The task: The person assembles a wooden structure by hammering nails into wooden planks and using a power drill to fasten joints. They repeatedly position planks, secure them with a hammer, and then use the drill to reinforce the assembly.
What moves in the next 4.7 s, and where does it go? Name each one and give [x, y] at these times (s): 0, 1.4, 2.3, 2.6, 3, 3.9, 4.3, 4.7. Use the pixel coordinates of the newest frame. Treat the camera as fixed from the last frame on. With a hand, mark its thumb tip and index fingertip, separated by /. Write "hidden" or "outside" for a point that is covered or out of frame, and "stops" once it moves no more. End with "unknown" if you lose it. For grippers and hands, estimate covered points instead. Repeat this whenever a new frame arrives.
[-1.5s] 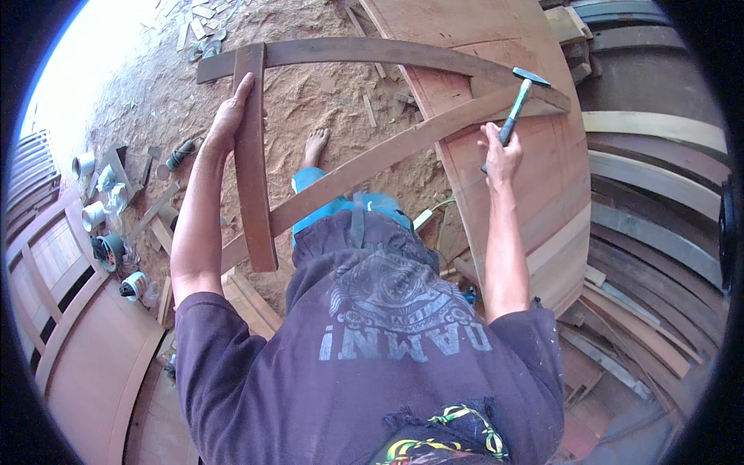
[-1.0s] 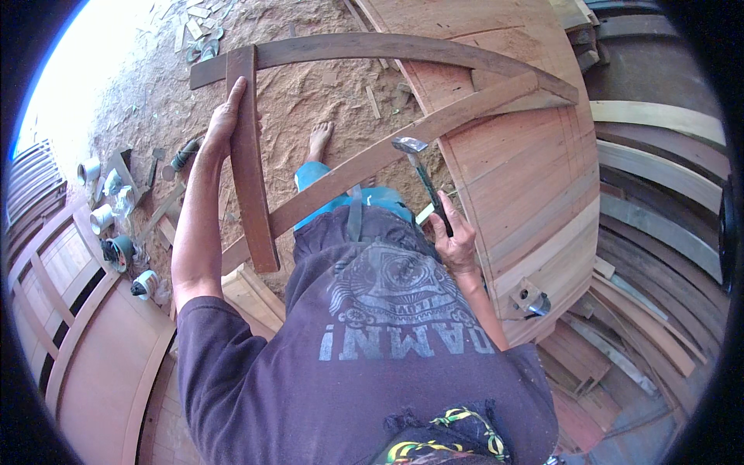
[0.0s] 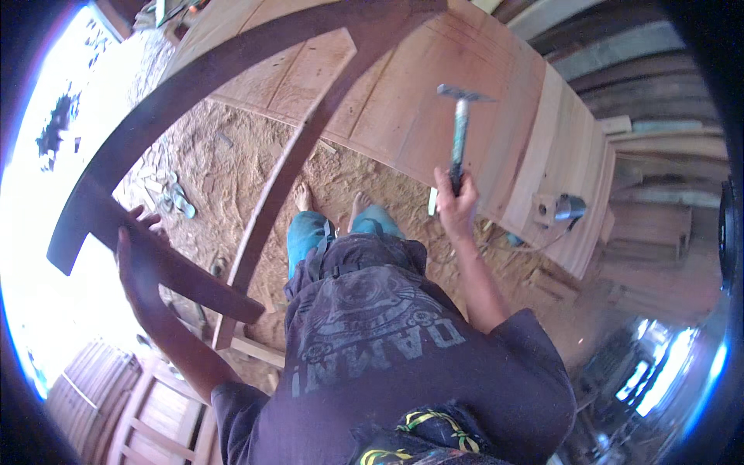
triangular wooden template frame: [215, 67] [397, 147] [398, 96] [408, 99] stops
hammer with green and black handle: [459, 134] [384, 244] [391, 186] [410, 184] [413, 179] [414, 177] [423, 201] [408, 193]
left hand: [119, 228]/[138, 207] [310, 197]/[319, 159] [300, 69]/[298, 48] [313, 67]/[311, 46] [318, 69]/[314, 48] [322, 63]/[317, 43] stops
right hand: [439, 170]/[444, 180] [348, 259]/[357, 264] [356, 202]/[366, 207] [371, 195]/[381, 199] [376, 190]/[386, 197] [379, 183]/[387, 190] [391, 201]/[397, 215] [372, 199]/[382, 204]

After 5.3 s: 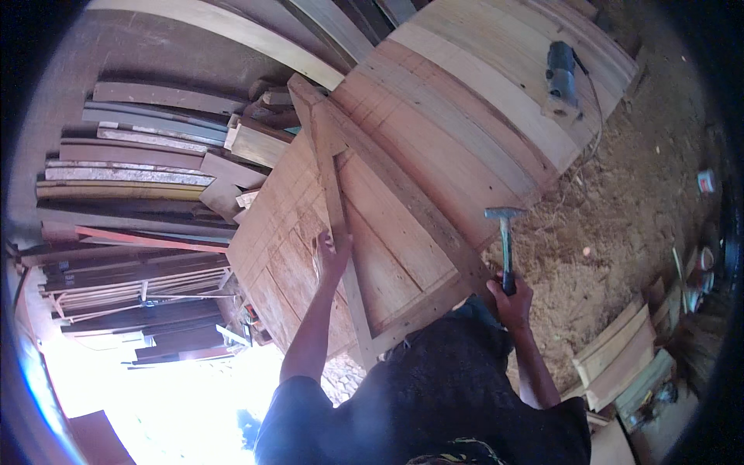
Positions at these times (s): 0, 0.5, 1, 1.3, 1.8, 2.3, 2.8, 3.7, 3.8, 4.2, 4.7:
triangular wooden template frame: [401, 186] [391, 180] [388, 183] [398, 185] [401, 171] [405, 168] [404, 169] [422, 197] [423, 203] [405, 215] [408, 204]
hammer with green and black handle: [507, 246] [512, 256] [509, 258] [476, 181] [355, 130] [361, 129] [344, 124] [418, 149] [484, 178] [551, 281] [444, 299]
left hand: [350, 239]/[326, 231] [345, 205]/[322, 204] [343, 207]/[322, 204] [346, 205]/[325, 201] [353, 202]/[329, 196] [356, 200]/[331, 194] [354, 200]/[331, 195] [348, 199]/[328, 194] [347, 197]/[324, 192] [380, 241]/[344, 220] [426, 305]/[411, 273]
right hand: [489, 283]/[499, 275] [493, 291]/[503, 284] [495, 291]/[504, 287] [474, 227]/[481, 201] [387, 158]/[370, 133] [390, 150]/[370, 126] [383, 150]/[361, 126] [439, 183]/[438, 161] [486, 213]/[493, 206] [545, 306]/[550, 311] [478, 327]/[467, 300]

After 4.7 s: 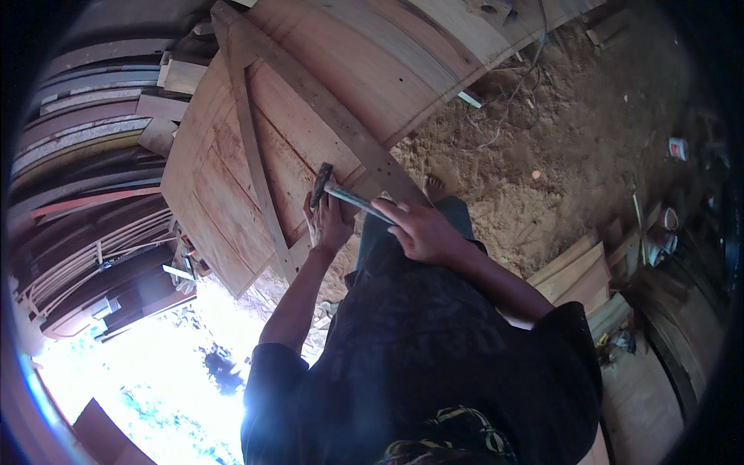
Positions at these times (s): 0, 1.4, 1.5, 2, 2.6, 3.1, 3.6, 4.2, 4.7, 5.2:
hammer with green and black handle: [355, 200] [374, 149] [370, 145] [382, 152] [252, 166] [242, 152] [369, 37] [412, 3] stops
blue electric trim router: [494, 6] [494, 6] [494, 6] [494, 6] [494, 6] [494, 6] [494, 6] outside [523, 46] [499, 166]
left hand: [348, 212]/[329, 177] [351, 208]/[337, 168] [351, 208]/[337, 168] [358, 205]/[342, 166] [364, 197]/[349, 163] [369, 204]/[356, 171] [362, 206]/[346, 165] [356, 211]/[339, 171] [391, 116]/[376, 100] [473, 95]/[469, 84]
right hand: [395, 233]/[380, 201] [416, 170]/[426, 166] [412, 171]/[423, 166] [417, 169]/[431, 165] [311, 161]/[289, 140] [304, 158]/[279, 138] [386, 47]/[397, 30] outside [507, 90]/[508, 60] [469, 206]/[467, 155]

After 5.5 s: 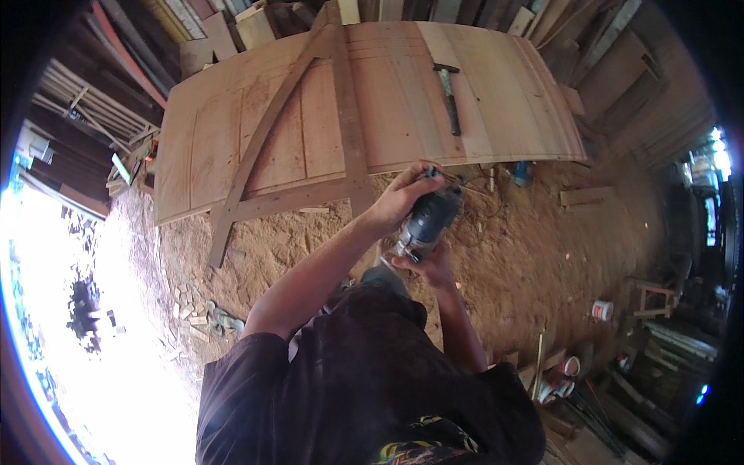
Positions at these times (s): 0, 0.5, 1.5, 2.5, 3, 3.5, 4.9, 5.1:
blue electric trim router: [427, 219] [426, 240] [401, 147] [403, 159] [406, 163] [398, 152] [397, 128] [400, 127]
left hand: [441, 181]/[443, 176] [440, 214]/[437, 209] [341, 99]/[329, 91] [355, 95]/[339, 81] [356, 98]/[340, 84] stops
right hand: [396, 258]/[409, 235] [398, 274]/[411, 258] [387, 179]/[390, 164] [372, 185]/[398, 163] [373, 189]/[399, 166] [370, 181]/[396, 155] [375, 165]/[397, 134] [373, 163]/[399, 134]

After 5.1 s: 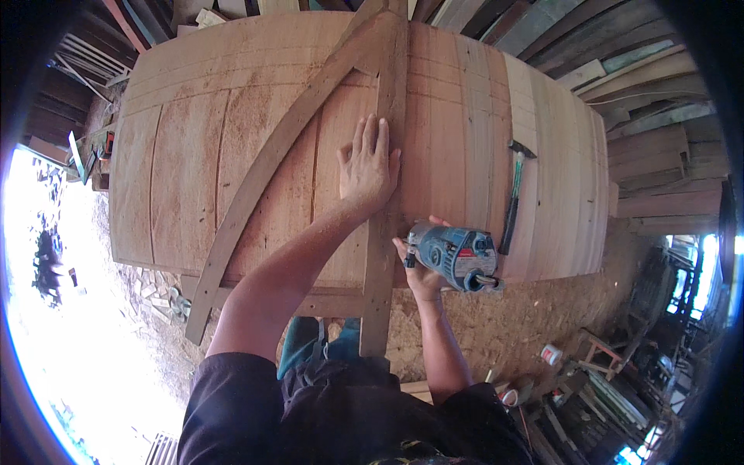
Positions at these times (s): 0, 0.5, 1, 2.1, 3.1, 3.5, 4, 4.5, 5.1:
blue electric trim router: [452, 255] [459, 238] [468, 203] [479, 141] [486, 103] [481, 89] [479, 79] [480, 72] [471, 64]
left hand: [394, 152]/[378, 121] [395, 154]/[381, 121] [396, 155]/[382, 122] [400, 158]/[384, 123] [407, 160]/[392, 127] [409, 157]/[391, 124] [404, 160]/[389, 124] stops
right hand: [392, 245]/[435, 220] [398, 233]/[438, 209] [404, 199]/[439, 180] [411, 148]/[445, 128] [423, 114]/[450, 99] [422, 101]/[442, 88] [419, 93]/[443, 77] [418, 89]/[444, 73] [413, 79]/[442, 64]

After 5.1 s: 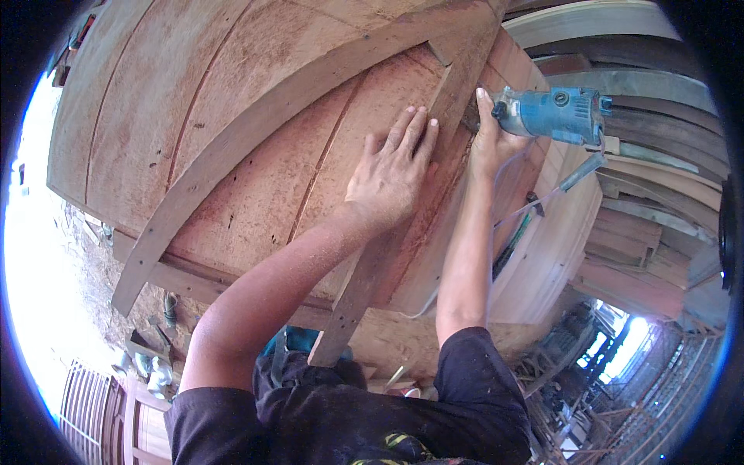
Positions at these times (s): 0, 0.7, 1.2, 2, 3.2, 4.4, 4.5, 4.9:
blue electric trim router: [550, 115] [479, 318] [461, 360] [437, 352] [433, 318] [491, 248] [495, 243] [516, 204]
left hand: [430, 167]/[430, 122] [438, 142]/[443, 98] [472, 234]/[486, 202] [372, 212]/[369, 180] [428, 154]/[434, 116] [431, 161]/[438, 122] stops
right hand: [482, 91]/[519, 94] [457, 301]/[474, 273] [440, 352]/[453, 327] [395, 347]/[426, 313] [373, 277]/[425, 268] [424, 212]/[465, 208] [428, 207]/[469, 203] [443, 173]/[482, 170]

